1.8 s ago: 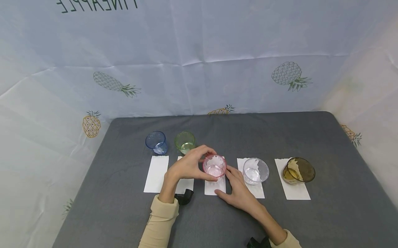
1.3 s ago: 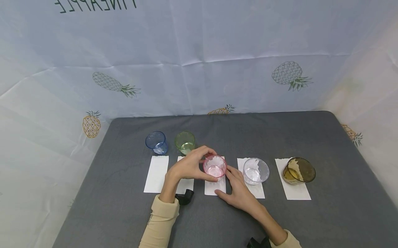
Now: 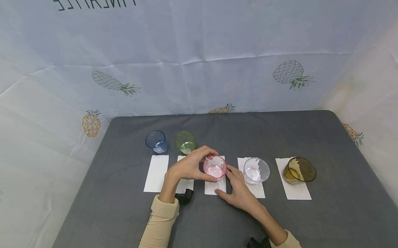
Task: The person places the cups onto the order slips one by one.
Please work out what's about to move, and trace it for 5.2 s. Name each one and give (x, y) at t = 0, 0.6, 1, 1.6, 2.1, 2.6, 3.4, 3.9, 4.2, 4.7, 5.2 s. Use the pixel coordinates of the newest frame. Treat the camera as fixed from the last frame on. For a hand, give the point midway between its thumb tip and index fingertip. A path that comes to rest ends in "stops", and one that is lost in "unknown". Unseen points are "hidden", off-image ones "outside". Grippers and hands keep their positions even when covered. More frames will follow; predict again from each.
left hand: (217, 170) (217, 170) (217, 166) (202, 155) (192, 145) (186, 139) stops
right hand: (219, 181) (219, 179) (219, 176) (216, 174) (210, 171) (192, 171) (176, 177) (179, 178) (183, 179) (185, 181) unknown

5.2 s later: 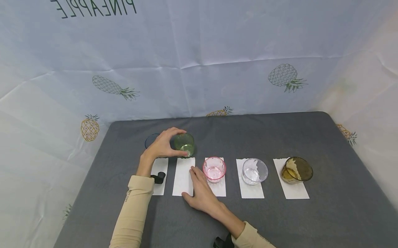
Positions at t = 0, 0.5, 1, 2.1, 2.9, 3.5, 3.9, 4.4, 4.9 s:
green glass cup: (184, 144) (183, 143) (187, 142) (187, 143) (182, 152) (182, 158) (179, 163) (178, 166) (177, 167)
left hand: (186, 144) (185, 143) (187, 141) (187, 144) (181, 153) (181, 160) (179, 163) (180, 168) (179, 170)

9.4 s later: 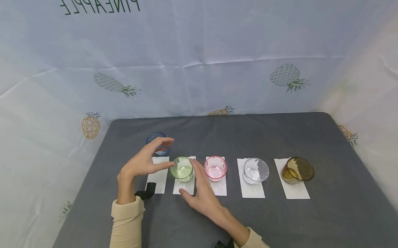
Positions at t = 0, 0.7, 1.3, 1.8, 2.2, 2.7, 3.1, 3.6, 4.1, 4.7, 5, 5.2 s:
left hand: (171, 154) (155, 143) (153, 142) (150, 141) (150, 141) (152, 142) (156, 142) stops
right hand: (184, 177) (171, 187) (158, 197) (153, 198) (153, 197) (155, 197) (157, 196) (157, 195) (159, 191) stops

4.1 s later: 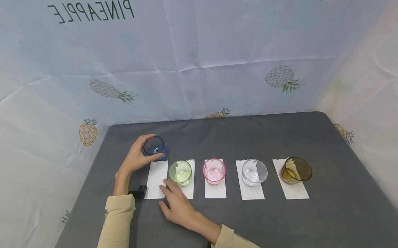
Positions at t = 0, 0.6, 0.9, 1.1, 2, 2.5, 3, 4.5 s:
blue glass cup: (155, 147) (154, 148) (154, 149) (153, 149) (154, 150) (153, 150) (149, 156) (150, 171)
left hand: (156, 146) (155, 148) (155, 148) (155, 148) (156, 149) (155, 150) (151, 156) (152, 172)

